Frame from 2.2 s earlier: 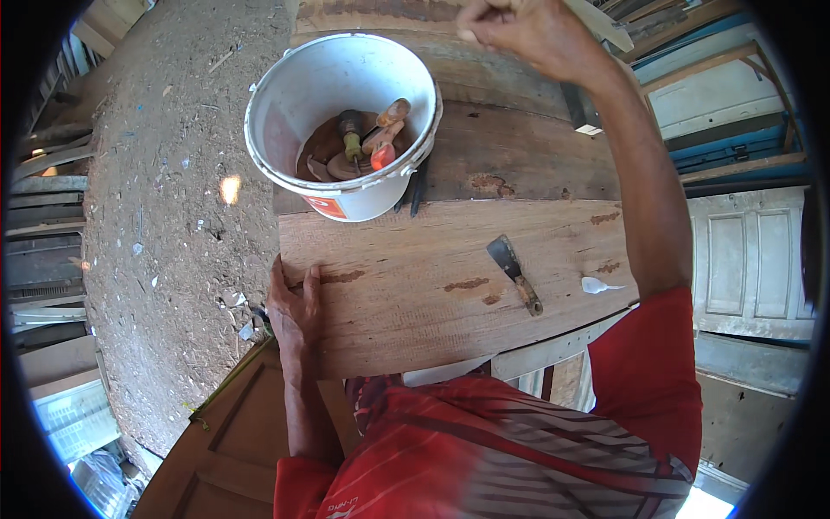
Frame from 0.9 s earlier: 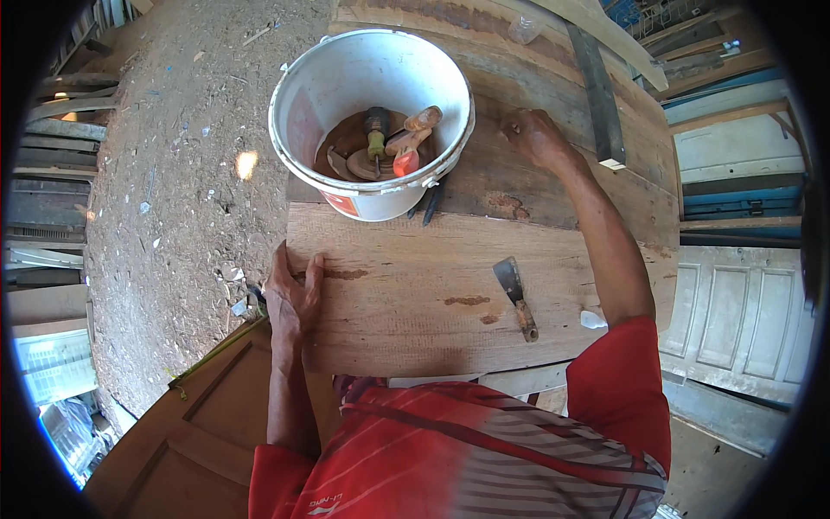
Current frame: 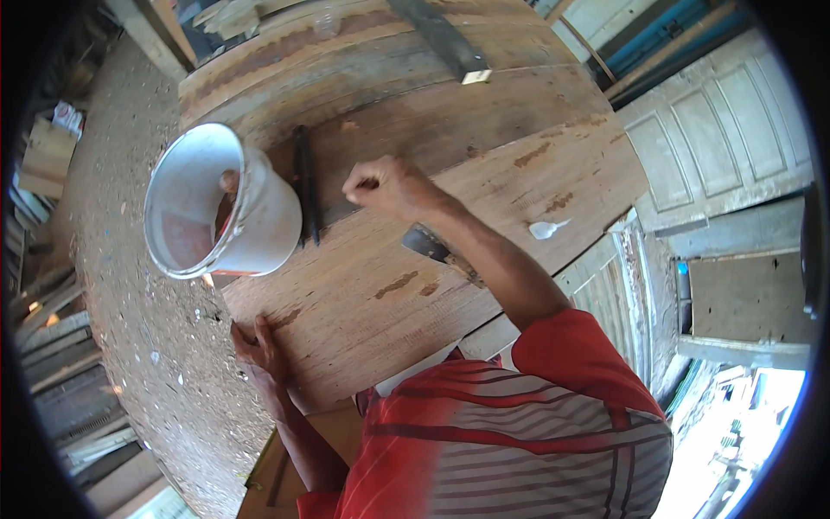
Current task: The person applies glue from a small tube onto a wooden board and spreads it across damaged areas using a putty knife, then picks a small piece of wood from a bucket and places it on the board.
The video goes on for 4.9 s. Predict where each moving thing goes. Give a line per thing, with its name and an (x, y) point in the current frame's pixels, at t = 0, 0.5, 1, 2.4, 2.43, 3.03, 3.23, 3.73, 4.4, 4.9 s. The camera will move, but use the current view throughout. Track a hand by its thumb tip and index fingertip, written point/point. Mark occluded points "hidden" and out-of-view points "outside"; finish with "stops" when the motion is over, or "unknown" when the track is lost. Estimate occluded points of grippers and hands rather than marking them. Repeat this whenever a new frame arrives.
left hand: (257, 318)/(232, 318) (322, 343)/(294, 321) (417, 418)/(415, 405) (428, 364)/(414, 323) stops
right hand: (351, 194)/(351, 190) (409, 278)/(404, 272) (474, 291)/(471, 287) (591, 167)/(587, 165) (591, 167)/(587, 164) (588, 171)/(584, 167) (593, 167)/(589, 165) (597, 163)/(592, 159) stops

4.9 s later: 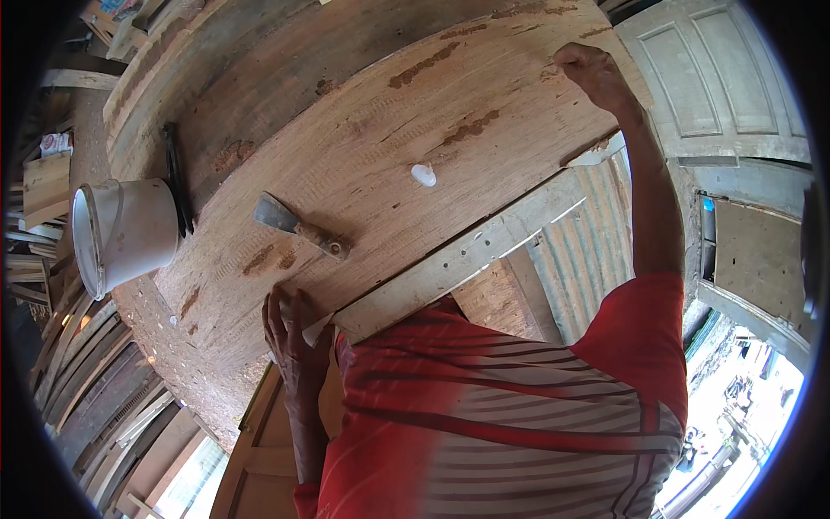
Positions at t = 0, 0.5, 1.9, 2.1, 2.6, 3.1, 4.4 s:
right hand: (562, 63)/(560, 59) (581, 48)/(578, 44) (551, 25)/(545, 18) (548, 38)/(543, 32) (507, 21)/(506, 13) (282, 84)/(275, 56) (223, 113)/(217, 90)

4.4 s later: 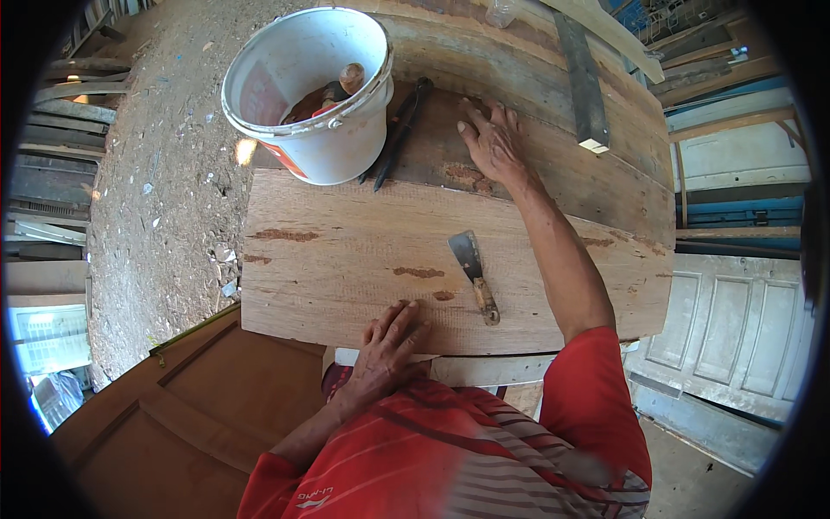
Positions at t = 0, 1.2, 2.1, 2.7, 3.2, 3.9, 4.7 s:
white plastic bucket with red label: (310, 96) (310, 96) (310, 96) (342, 62) (388, 15) stops

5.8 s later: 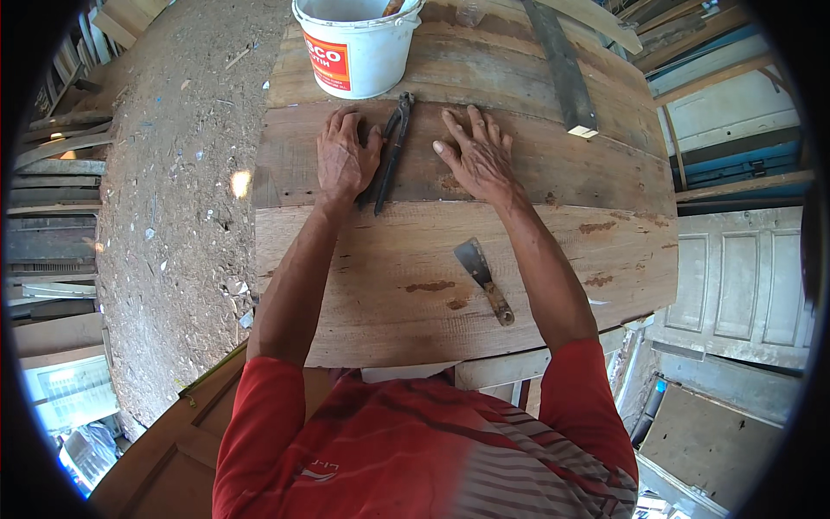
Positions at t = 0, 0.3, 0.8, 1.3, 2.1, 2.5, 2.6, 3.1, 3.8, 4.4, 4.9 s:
putty knife with wooden handle: (485, 282) (485, 282) (484, 277) (498, 202) (481, 138) (476, 131) (474, 129) (491, 122) (650, 303) (651, 271) (649, 252)
left hand: (375, 128)/(361, 116) (375, 129)/(362, 116) (374, 127)/(359, 114) (443, 142)/(436, 111) (447, 137)/(441, 102) (448, 137)/(445, 103) (448, 137)/(445, 103) (439, 130)/(434, 83) (323, 187)/(312, 160) (265, 210)/(236, 191) (270, 214)/(239, 199)
right hand: (436, 145)/(451, 109) (438, 141)/(458, 107) (480, 277)/(494, 245) (501, 221)/(505, 195) (494, 152)/(483, 138) (489, 143)/(477, 132) (486, 141)/(475, 129) (502, 142)/(497, 124) (644, 318)/(653, 305) (650, 277)/(652, 269) (650, 257)/(650, 250)

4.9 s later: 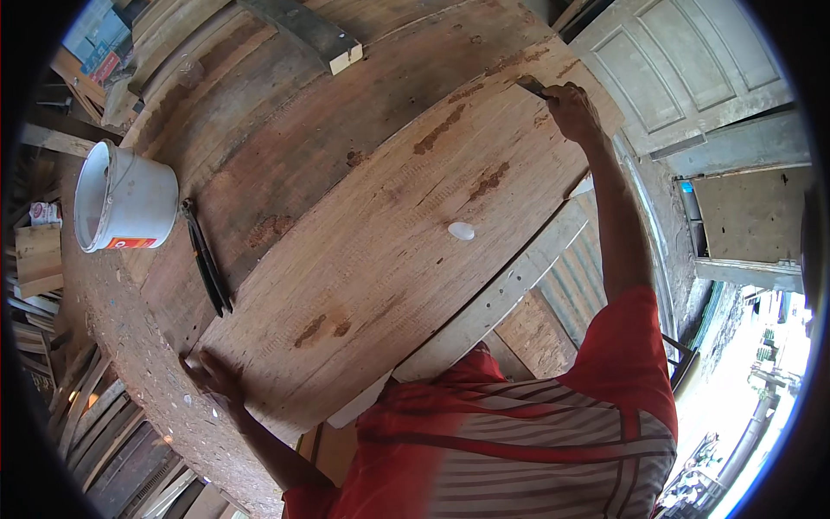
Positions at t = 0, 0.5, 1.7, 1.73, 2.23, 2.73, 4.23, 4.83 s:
putty knife with wooden handle: (545, 93) (539, 82) (473, 112) (472, 111) (468, 116) (504, 170) (541, 150) (532, 147)
right hand: (550, 98)/(546, 91) (550, 85)/(546, 85) (485, 123)/(473, 103) (485, 123)/(472, 103) (489, 132)/(477, 113) (512, 189)/(509, 166) (538, 163)/(540, 149) (529, 167)/(530, 146)

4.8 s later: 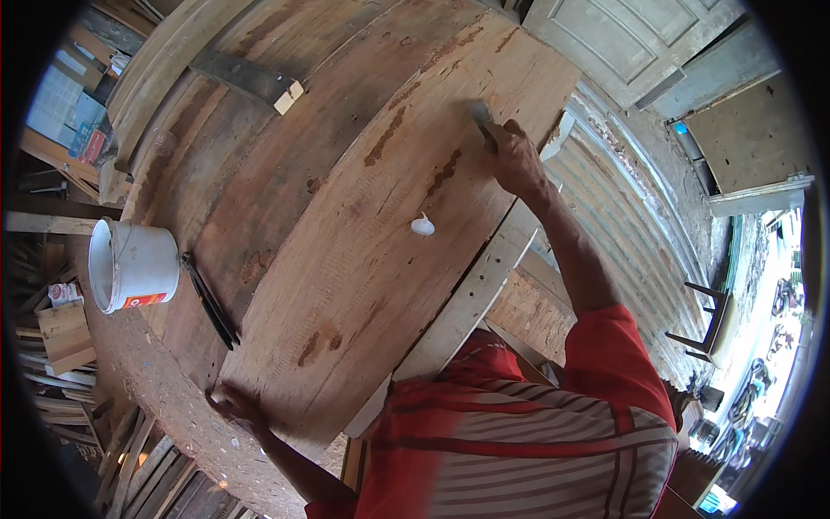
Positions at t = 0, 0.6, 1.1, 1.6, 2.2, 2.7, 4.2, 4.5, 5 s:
putty knife with wooden handle: (488, 128) (471, 167) (485, 130) (486, 141) (468, 162) (475, 181) stops
small white glue bottle: (421, 226) (421, 226) (421, 226) (421, 226) (421, 226) (421, 226) (248, 198) (242, 193) (235, 200)
left hand: (220, 385)/(206, 390) (226, 383)/(210, 387) (223, 383)/(206, 389) (224, 384)/(207, 386) (227, 384)/(207, 390) (230, 312)/(208, 309) (217, 316)/(214, 315) stops
right hand: (488, 149)/(484, 129) (490, 181)/(483, 158) (491, 144)/(487, 123) (494, 154)/(491, 132) (487, 180)/(474, 153) (494, 172)/(493, 149) (245, 206)/(257, 201) (236, 195)/(246, 191) (228, 199)/(236, 196)

